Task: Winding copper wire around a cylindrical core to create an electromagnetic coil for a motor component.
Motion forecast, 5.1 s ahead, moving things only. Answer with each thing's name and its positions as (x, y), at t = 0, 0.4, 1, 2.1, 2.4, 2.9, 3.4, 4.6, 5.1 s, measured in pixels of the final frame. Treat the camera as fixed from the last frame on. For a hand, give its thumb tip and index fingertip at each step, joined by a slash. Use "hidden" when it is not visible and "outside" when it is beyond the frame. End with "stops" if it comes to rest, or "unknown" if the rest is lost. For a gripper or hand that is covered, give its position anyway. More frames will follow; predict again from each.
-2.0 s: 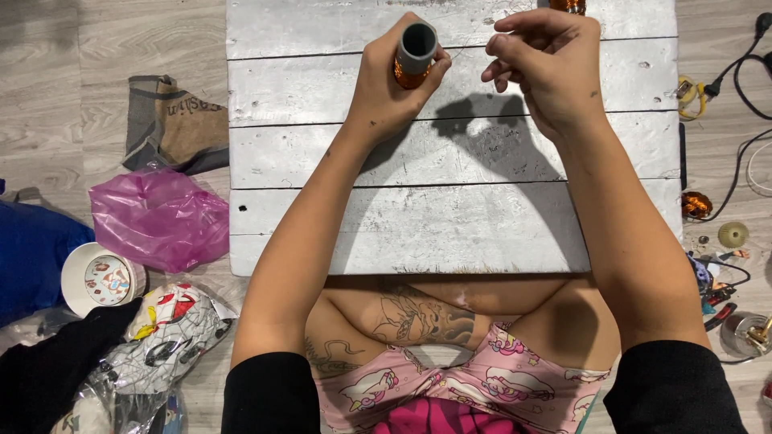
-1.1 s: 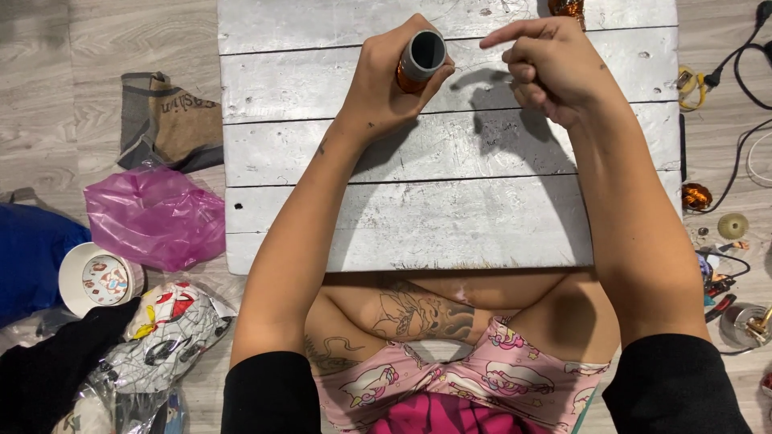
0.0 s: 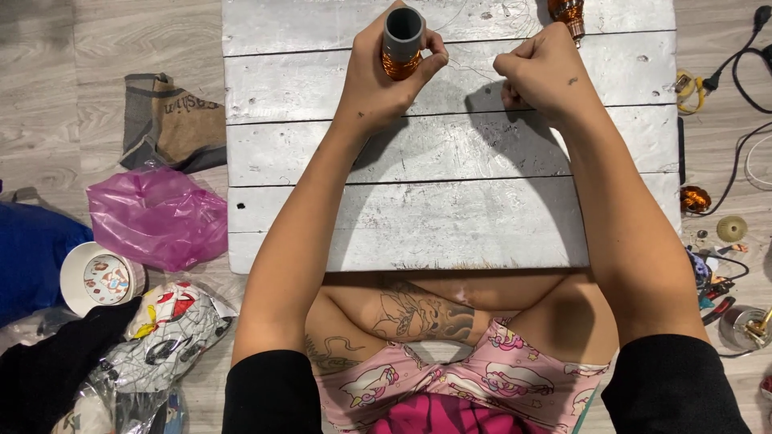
grey plastic tube wound with copper wire: (402, 51) (381, 38) (375, 35) (392, 56) (406, 62) (410, 67) (406, 64) (410, 70) (390, 60)
left hand: (451, 62)/(431, 45) (433, 41)/(413, 28) (424, 35)/(404, 22) (440, 58)/(421, 42) (450, 68)/(435, 47) (458, 79)/(436, 61) (454, 78)/(430, 60) (453, 93)/(438, 66) (433, 75)/(416, 54)
right hand: (506, 70)/(514, 91) (522, 26)/(540, 65) (528, 17)/(549, 34) (466, 58)/(469, 60) (458, 67)/(461, 66) (470, 58)/(474, 59) (476, 55)/(480, 54) (465, 100)/(468, 90) (472, 70)/(470, 69)

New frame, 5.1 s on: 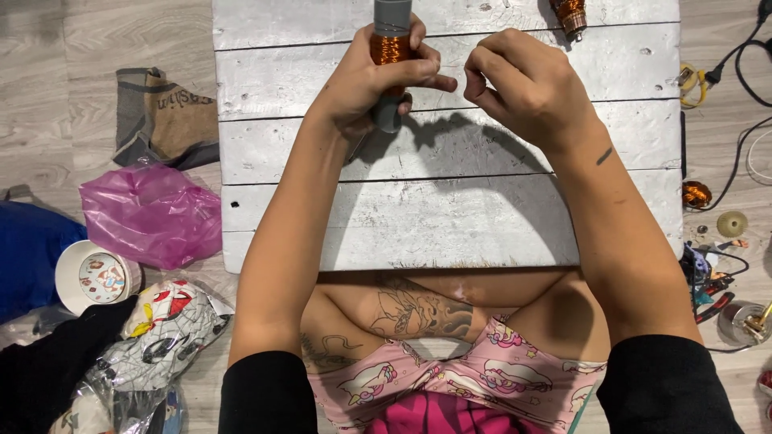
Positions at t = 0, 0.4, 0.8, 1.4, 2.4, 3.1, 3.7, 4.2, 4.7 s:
grey plastic tube wound with copper wire: (390, 52) (383, 47) (367, 39) (303, 18) (236, 18) (245, 23) (435, 94) (414, 86) (407, 98)
left hand: (435, 68)/(416, 46) (429, 66)/(410, 44) (400, 22)/(406, 36) outside outside outside (482, 94)/(470, 81) (478, 89)/(443, 92) (476, 94)/(436, 101)
right hand: (475, 63)/(472, 62) (471, 64)/(472, 59) (479, 51)/(498, 85) (530, 25)/(550, 61) (541, 50)/(539, 57) (551, 22)/(560, 64) (492, 76)/(495, 94) (499, 96)/(486, 101) (502, 81)/(502, 95)

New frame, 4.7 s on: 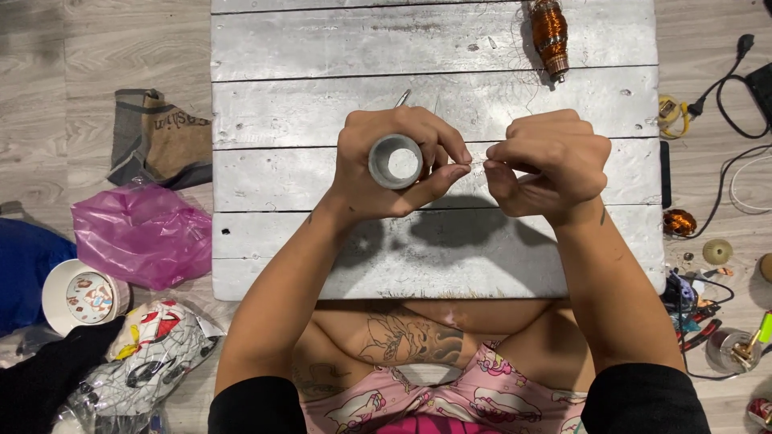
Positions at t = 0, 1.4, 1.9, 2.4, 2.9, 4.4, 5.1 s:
grey plastic tube wound with copper wire: (396, 162) (404, 130) (407, 126) (406, 136) (411, 154) (257, 66) (234, 70)
left hand: (461, 159)/(424, 165) (461, 147)/(439, 129) (461, 147)/(455, 123) (454, 141)/(442, 136) (451, 168)/(444, 144) (282, 32)/(269, 31) (250, 35)/(244, 56)
right hand: (487, 142)/(487, 155) (471, 124)/(474, 145) (479, 133)/(483, 131) (471, 142)/(469, 132) (476, 154)/(470, 142) (468, 114)/(523, 141) (489, 102)/(549, 142)

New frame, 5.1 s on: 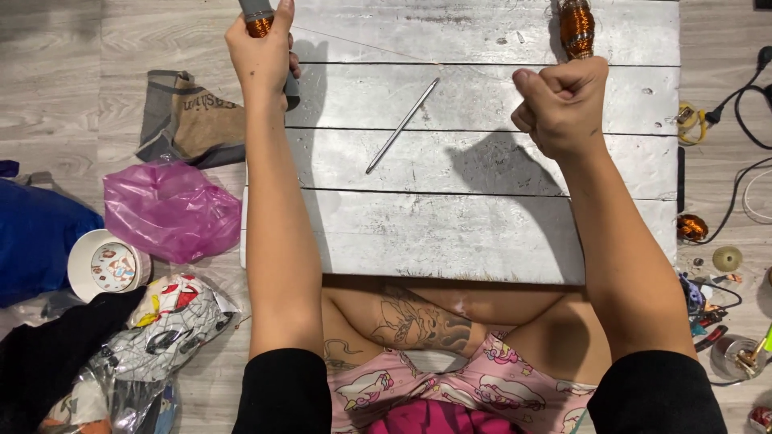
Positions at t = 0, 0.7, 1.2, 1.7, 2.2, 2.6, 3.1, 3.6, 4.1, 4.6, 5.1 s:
grey plastic tube wound with copper wire: (268, 39) (228, 43) (204, 47) (203, 44) (191, 52) (179, 58) (167, 31) (345, 47) (241, 31) (135, 26) (74, 37)
left hand: (286, 4)/(278, 26) (232, 0)/(235, 18) (193, 5)/(202, 21) (198, 6)/(206, 21) (185, 18)/(189, 29) (172, 25)/(182, 34) outside/(175, 7) (404, 28)/(370, 59) outside/(269, 31) outside/(158, 8) outside/(92, 7)
right hand: (517, 76)/(574, 115) (534, 87)/(521, 88) (515, 98)/(509, 111) (509, 68)/(545, 114) (588, 34)/(611, 79) (649, 19)/(663, 66) (613, 17)/(632, 37) (394, 88)/(394, 103) (474, 101)/(472, 118) (539, 107)/(535, 120) (603, 89)/(592, 110)

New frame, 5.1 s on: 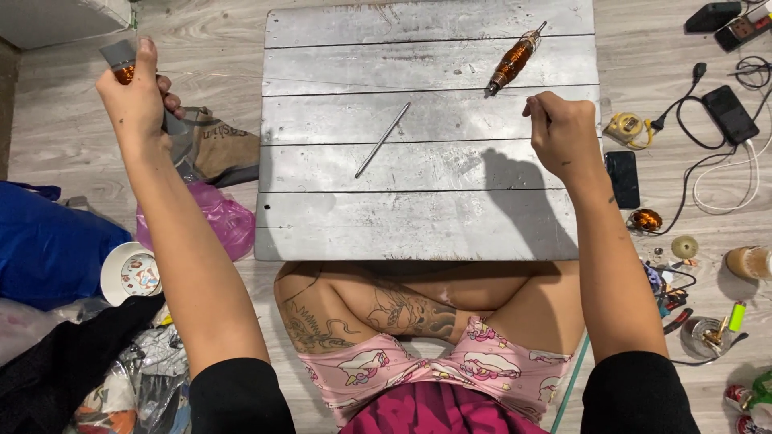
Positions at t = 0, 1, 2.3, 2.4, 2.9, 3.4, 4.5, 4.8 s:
grey plastic tube wound with copper wire: (135, 80) (368, 107) (397, 160) (394, 160) (418, 235) (389, 227) (407, 237) (429, 284)
left hand: (144, 37)/(150, 60) (389, 122)/(384, 114) (413, 182)/(415, 140) (413, 180)/(409, 140) (435, 254)/(428, 215) (392, 250)/(380, 220) (390, 236)/(391, 235) (405, 273)/(409, 266)
right hand: (534, 99)/(530, 116) (420, 152)/(411, 163) (456, 162)/(451, 166) (463, 176)/(456, 169) (463, 222)/(453, 152) (408, 275)/(401, 273) (435, 296)/(431, 286) (447, 266)/(439, 260)

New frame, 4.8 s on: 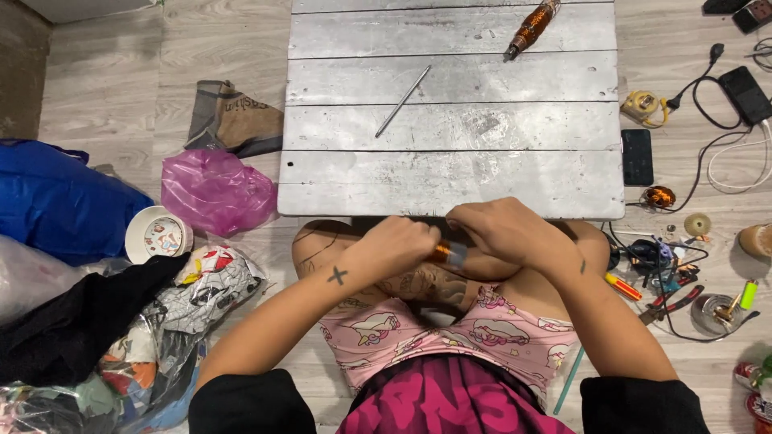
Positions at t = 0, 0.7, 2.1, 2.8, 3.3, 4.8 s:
grey plastic tube wound with copper wire: (440, 251) (405, 191) (391, 146) (406, 154) (390, 174) (434, 190)
left hand: (418, 239)/(422, 233) (426, 210)/(426, 188) (416, 152)/(400, 154) (428, 157)/(410, 159) (411, 170)/(405, 186) (407, 182)/(411, 180)
right hand: (460, 225)/(452, 220) (446, 226)/(443, 234) (461, 222)/(463, 207) (448, 186)/(432, 198) (460, 207)/(446, 203) (451, 190)/(443, 184)

